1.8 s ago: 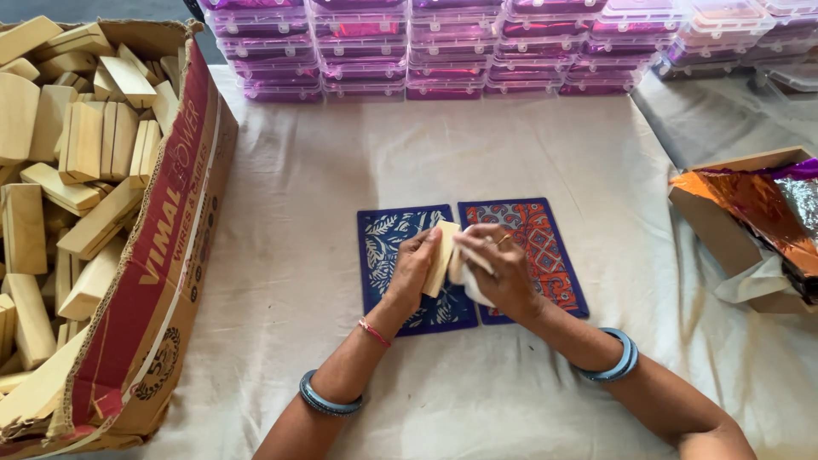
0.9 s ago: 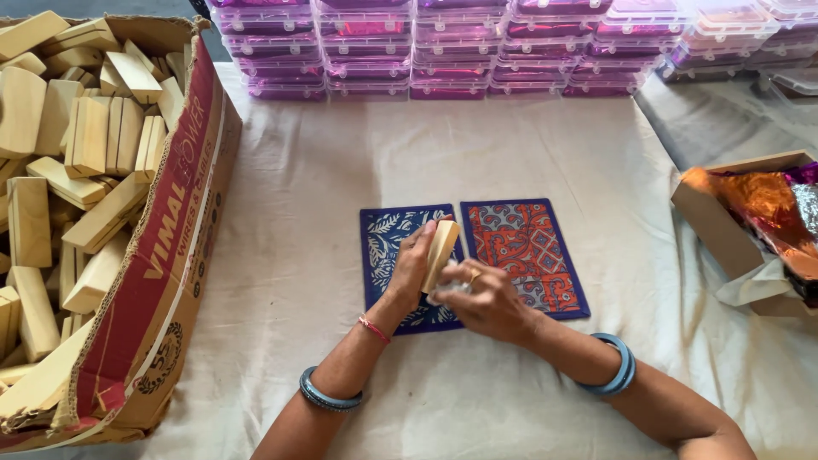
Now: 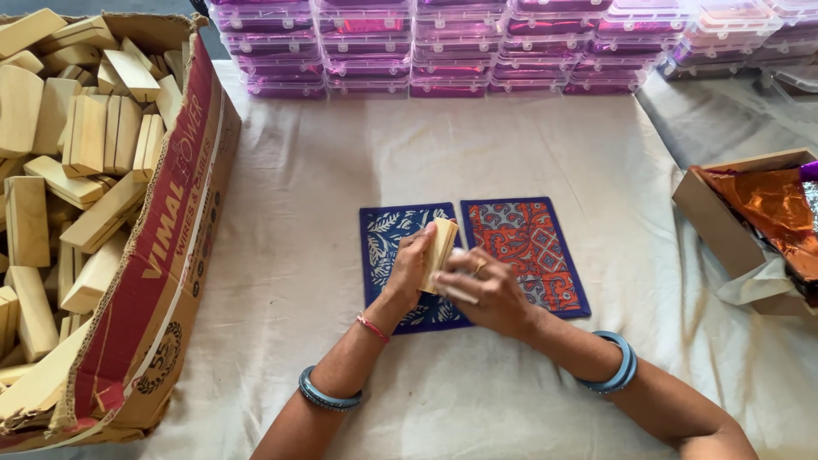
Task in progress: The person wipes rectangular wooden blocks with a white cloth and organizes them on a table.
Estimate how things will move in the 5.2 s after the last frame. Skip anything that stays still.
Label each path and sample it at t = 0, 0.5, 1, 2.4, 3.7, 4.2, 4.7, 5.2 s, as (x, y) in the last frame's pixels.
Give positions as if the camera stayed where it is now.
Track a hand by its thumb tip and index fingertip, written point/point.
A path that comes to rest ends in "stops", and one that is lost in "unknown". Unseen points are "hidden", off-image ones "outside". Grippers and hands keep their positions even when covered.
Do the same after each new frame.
white cloth: (458, 276) (472, 266) (463, 270) (452, 280) (475, 271) (467, 277) (454, 289) (454, 268)
left hand: (430, 225)/(452, 229) (437, 228)/(461, 232) (435, 228)/(456, 237) (434, 225)/(462, 234) (444, 228)/(459, 226) (439, 224)/(448, 227) (427, 219)/(434, 224) (417, 217)/(423, 221)
right hand: (442, 283)/(438, 269) (463, 252)/(459, 240) (454, 273)/(445, 260) (453, 296)/(434, 285) (467, 245)/(459, 225) (463, 254)/(460, 241) (451, 282)/(442, 266) (445, 302)/(426, 291)

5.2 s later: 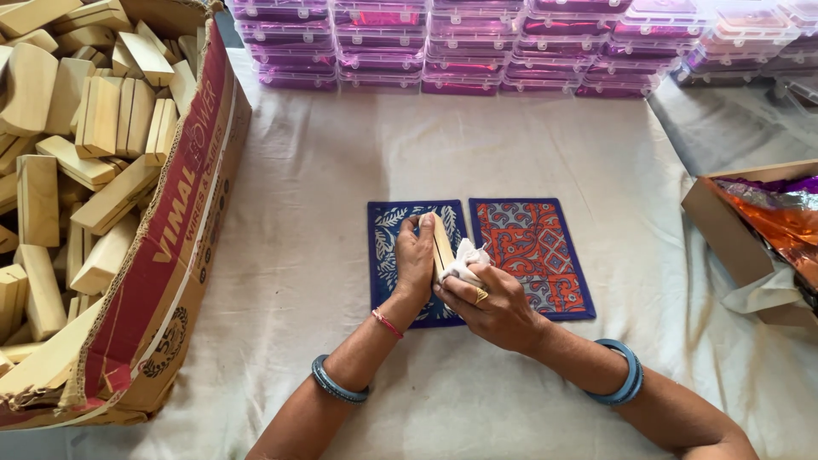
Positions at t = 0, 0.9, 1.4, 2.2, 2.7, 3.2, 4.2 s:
light wooden block bundle: (442, 248) (432, 240) (449, 261) (437, 241) (444, 232) (480, 241) (480, 241)
white cloth: (464, 266) (471, 268) (477, 273) (480, 266) (485, 265) (504, 260) (477, 257)
left hand: (427, 213)/(432, 218) (412, 209)/(423, 215) (452, 224)/(465, 230) (430, 210)/(431, 213) (431, 220)/(423, 218) (481, 258)/(474, 233) (452, 245)/(466, 250)
right hand: (453, 300)/(435, 288) (461, 275)/(456, 266) (466, 267)/(460, 253) (476, 255)/(479, 240) (477, 253)/(476, 236) (497, 240)/(500, 226) (480, 281)/(466, 262)

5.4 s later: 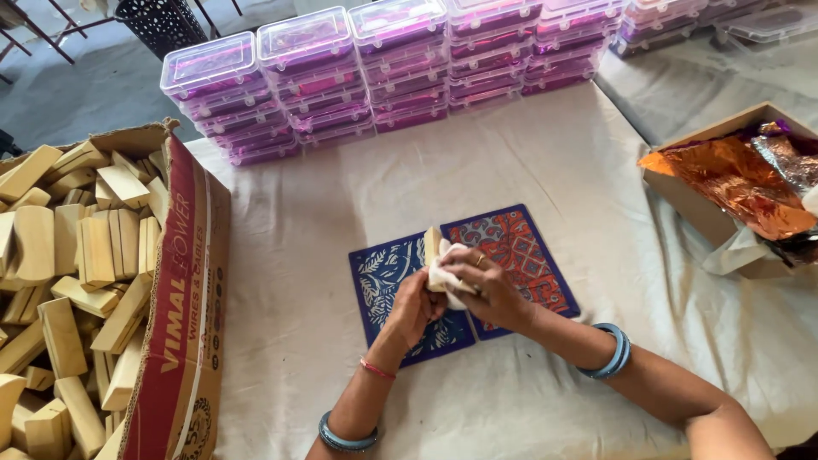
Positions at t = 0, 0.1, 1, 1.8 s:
light wooden block bundle: (433, 256) (440, 256) (387, 253) (375, 242)
white cloth: (447, 272) (439, 284) (497, 237) (494, 243)
left hand: (423, 264)/(442, 280) (421, 260)/(442, 273) (376, 256)/(370, 249) (364, 242)/(358, 234)
right hand: (450, 283)/(444, 267) (448, 299)/(436, 285) (505, 219)/(505, 207) (500, 223)/(500, 210)

